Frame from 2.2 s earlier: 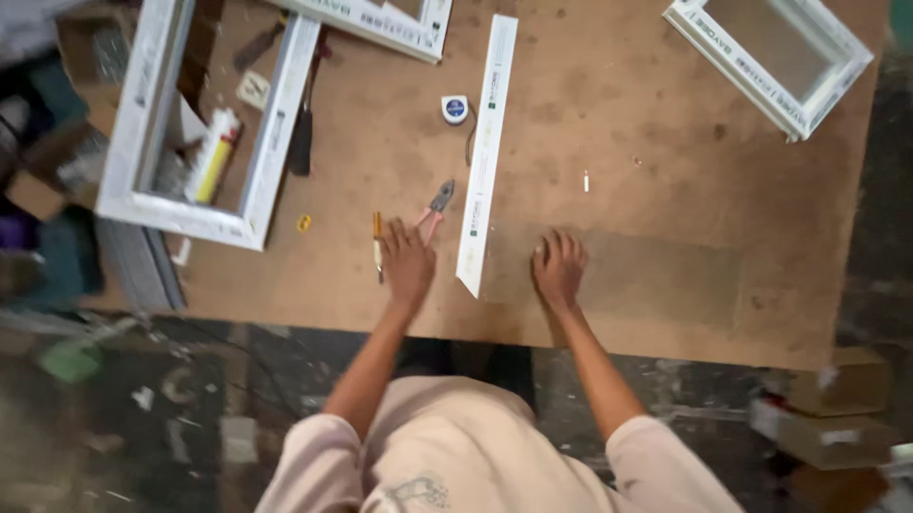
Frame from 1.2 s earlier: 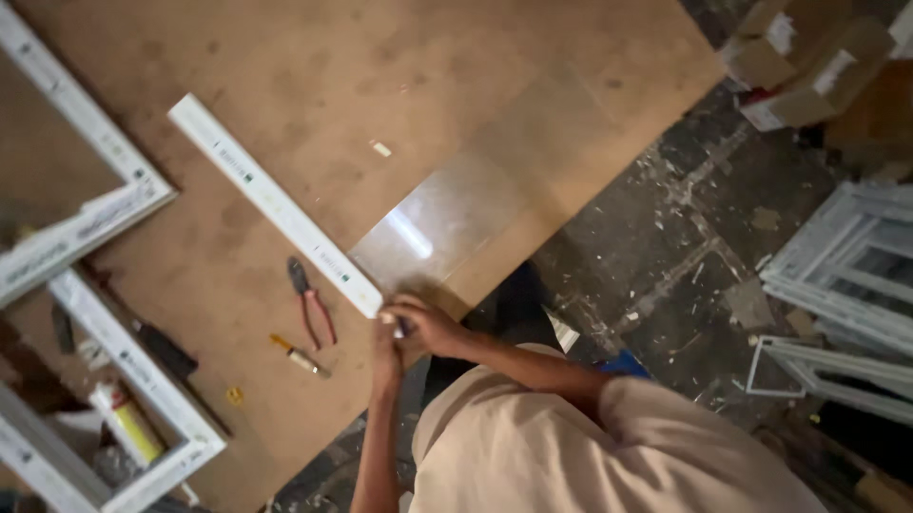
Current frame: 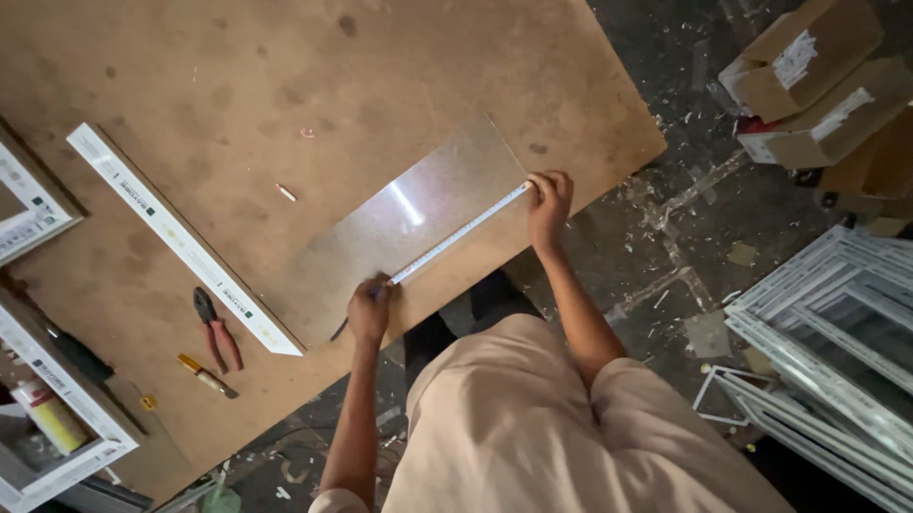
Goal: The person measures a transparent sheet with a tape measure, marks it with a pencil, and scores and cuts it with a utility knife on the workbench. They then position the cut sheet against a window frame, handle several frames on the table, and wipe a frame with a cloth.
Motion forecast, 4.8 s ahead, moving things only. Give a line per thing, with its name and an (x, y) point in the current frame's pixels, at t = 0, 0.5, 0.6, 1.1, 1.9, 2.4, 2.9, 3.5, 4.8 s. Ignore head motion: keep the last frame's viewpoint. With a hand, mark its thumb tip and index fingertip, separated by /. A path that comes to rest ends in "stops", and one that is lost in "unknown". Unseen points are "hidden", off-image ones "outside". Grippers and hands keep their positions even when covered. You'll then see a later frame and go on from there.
blue tape measure: (379, 289) (382, 299) (394, 291) (399, 286) (372, 314) (354, 327) (346, 338) (349, 346) (349, 348)
short white pencil: (285, 192) (285, 192) (285, 192) (262, 198) (416, 295) (404, 282) (412, 299) (375, 319) (370, 322)
left hand: (388, 283)/(384, 282) (384, 291)/(368, 283) (390, 289)/(376, 281) (396, 283)/(387, 282) (380, 297)/(368, 296) (360, 315)/(347, 310) (351, 324)/(340, 323) (359, 332)/(349, 329) (359, 331)/(348, 329)
right hand: (530, 185)/(531, 175) (547, 163)/(553, 160) (553, 161)/(552, 153) (303, 166)/(296, 141) (445, 298)/(443, 289) (437, 276)/(439, 273) (438, 290)/(440, 280) (403, 316)/(399, 312) (396, 316)/(394, 314)

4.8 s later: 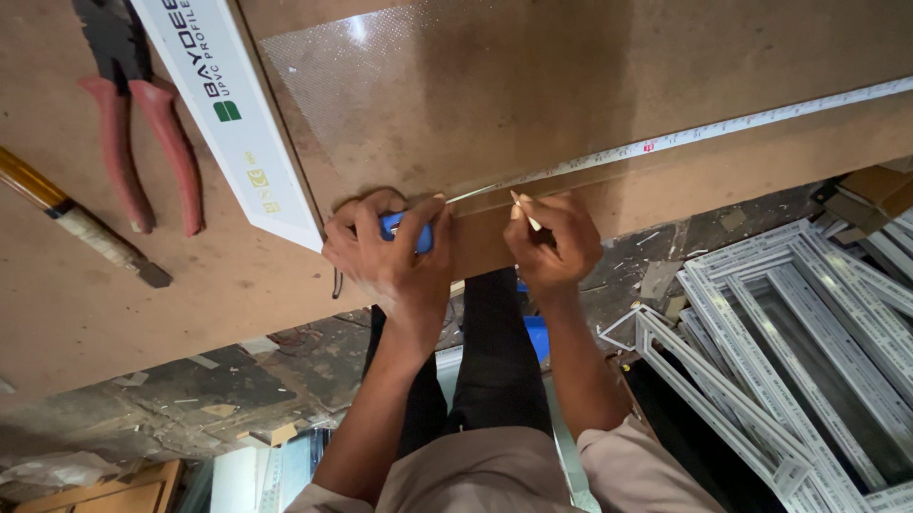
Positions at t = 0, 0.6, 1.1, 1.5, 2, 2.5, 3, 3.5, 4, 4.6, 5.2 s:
blue tape measure: (407, 231) (407, 229) (406, 229) (412, 137) (393, 105) (373, 96) (363, 102) stops
short white pencil: (525, 211) (521, 208) (547, 218) (551, 215) (538, 220) (561, 218) (528, 117) (520, 103) (512, 102) stops
left hand: (448, 209)/(438, 203) (446, 210)/(439, 204) (444, 202)/(437, 200) (450, 114)/(438, 105) (431, 95)/(423, 81) (419, 86)/(412, 67) (414, 87)/(400, 71) (416, 94)/(402, 77) stops
right hand: (518, 201)/(526, 199) (514, 201)/(521, 198) (540, 210)/(547, 209) (545, 206)/(551, 206) (532, 209)/(540, 207) (553, 204)/(558, 202) (517, 107)/(527, 102) (513, 95)/(524, 90) (503, 91)/(512, 90) stops

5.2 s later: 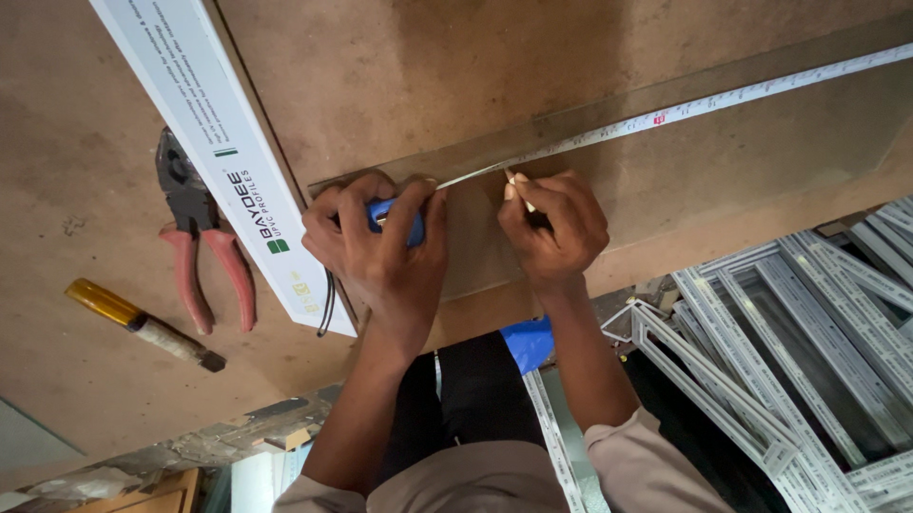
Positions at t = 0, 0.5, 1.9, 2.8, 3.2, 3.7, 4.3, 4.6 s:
blue tape measure: (395, 219) (395, 221) (40, 356) (61, 385) stops
short white pencil: (521, 191) (525, 199) (221, 360) stops
yellow-handled cutter: (144, 325) (144, 325) (144, 325) (638, 345) (578, 313) (563, 298) (536, 327) (535, 331)
white uPVC profile strip: (225, 154) (225, 154) (225, 154) (219, 5) (437, 109) (458, 133) (445, 153) (441, 160)
left hand: (441, 194)/(426, 191) (438, 195)/(427, 189) (56, 322)/(17, 318) (357, 183)/(242, 140) (498, 259)/(429, 221) (499, 285)/(510, 175) (496, 304)/(479, 200) (498, 307)/(478, 202)
right hand: (512, 183)/(521, 187) (519, 189)/(528, 193) (190, 297)/(197, 285) (619, 321)/(613, 307) (567, 302)/(553, 285) (548, 291)/(547, 254) (515, 315)/(523, 287) (515, 315)/(523, 293)

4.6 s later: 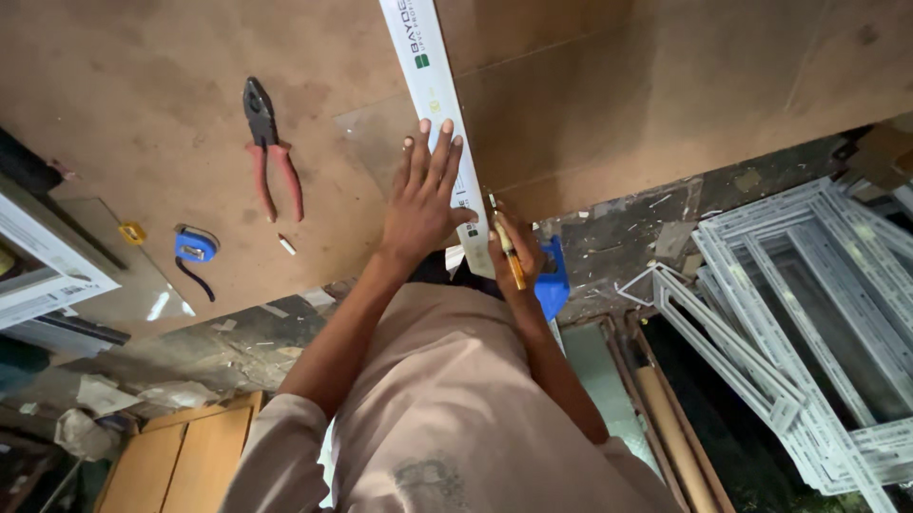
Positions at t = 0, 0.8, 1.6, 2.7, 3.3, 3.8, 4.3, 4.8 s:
yellow-handled cutter: (506, 244) (496, 241) (498, 241) (500, 242) (499, 243) (489, 196) (473, 144) (473, 142)
right hand: (492, 232)/(498, 215) (483, 230)/(489, 207) (489, 236)/(494, 211) (490, 239)/(495, 213) (491, 242)/(496, 218) (480, 194)/(483, 167) (467, 141)/(469, 107) (466, 136)/(468, 108)

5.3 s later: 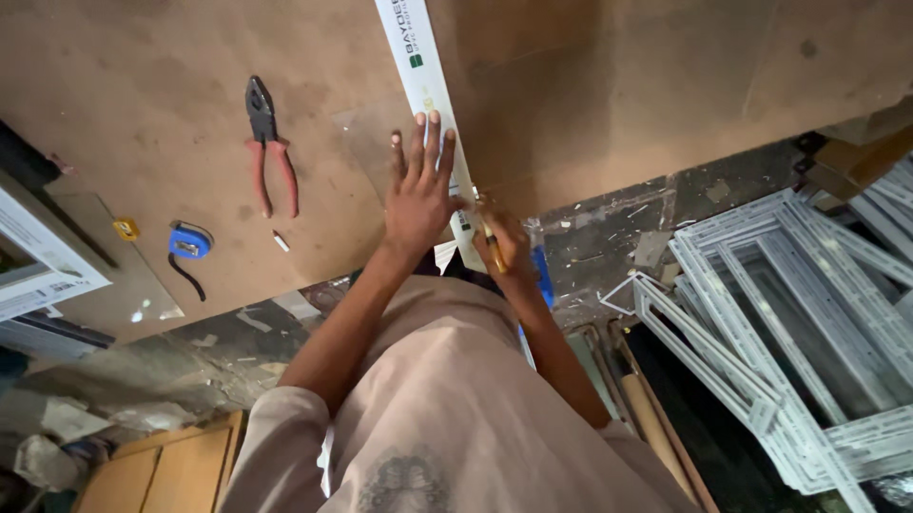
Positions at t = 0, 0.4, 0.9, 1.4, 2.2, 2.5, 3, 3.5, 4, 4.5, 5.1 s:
yellow-handled cutter: (489, 232) (511, 239) (523, 246) (516, 231) (523, 239) (562, 239) (549, 207) (544, 204) (529, 194) (382, 130) (324, 142)
white uPVC profile strip: (429, 105) (418, 136) outside stops
long transparent sheet: (556, 114) (556, 114) (567, 132) (552, 165) (541, 147) (543, 145) (524, 151) (540, 140) (564, 120) (570, 123) (554, 96)
small transparent offcut: hidden hidden hidden hidden hidden hidden hidden (329, 196) (350, 216) (337, 226) (320, 220)
left hand: (470, 208)/(446, 129) (427, 181)/(411, 87) (441, 196)/(406, 135) (457, 240)/(415, 197) (422, 228)/(429, 226) (401, 222)/(418, 216) (400, 239)/(405, 226) (337, 234)/(340, 219) (351, 245)/(354, 231) (330, 235)/(314, 227) (301, 236)/(264, 233)
right hand: (481, 228)/(482, 202) (500, 227)/(499, 206) (544, 225)/(505, 227) (541, 211)/(514, 209) (525, 204)/(503, 226) (586, 230)/(558, 212) (522, 175)/(524, 162) (520, 168)/(530, 174) (506, 172)/(515, 171) (387, 143)/(354, 113) (585, 137)/(605, 70)

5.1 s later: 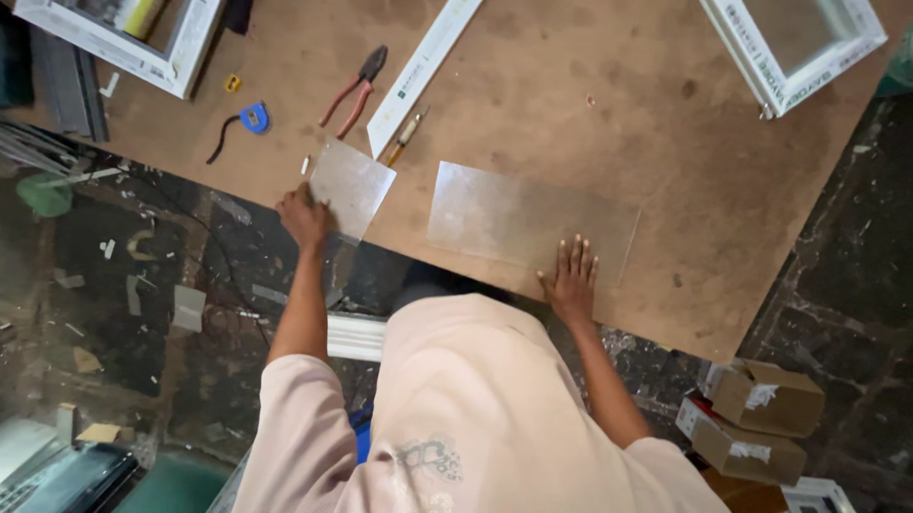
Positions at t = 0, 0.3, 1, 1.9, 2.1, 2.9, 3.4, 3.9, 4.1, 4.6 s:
long transparent sheet: (531, 225) (530, 222) (533, 228) (553, 245) (534, 191) outside outside outside outside outside
left hand: (324, 193)/(307, 171) (379, 198)/(369, 182) (459, 222)/(432, 195) (428, 224)/(414, 219) (411, 208)/(443, 211) outside outside outside outside outside
right hand: (535, 268)/(563, 235) (571, 252)/(612, 241) (595, 229)/(647, 239) (629, 283)/(637, 259) (589, 277)/(595, 252) (271, 48)/(280, 51) outside (323, 21)/(349, 6) stops

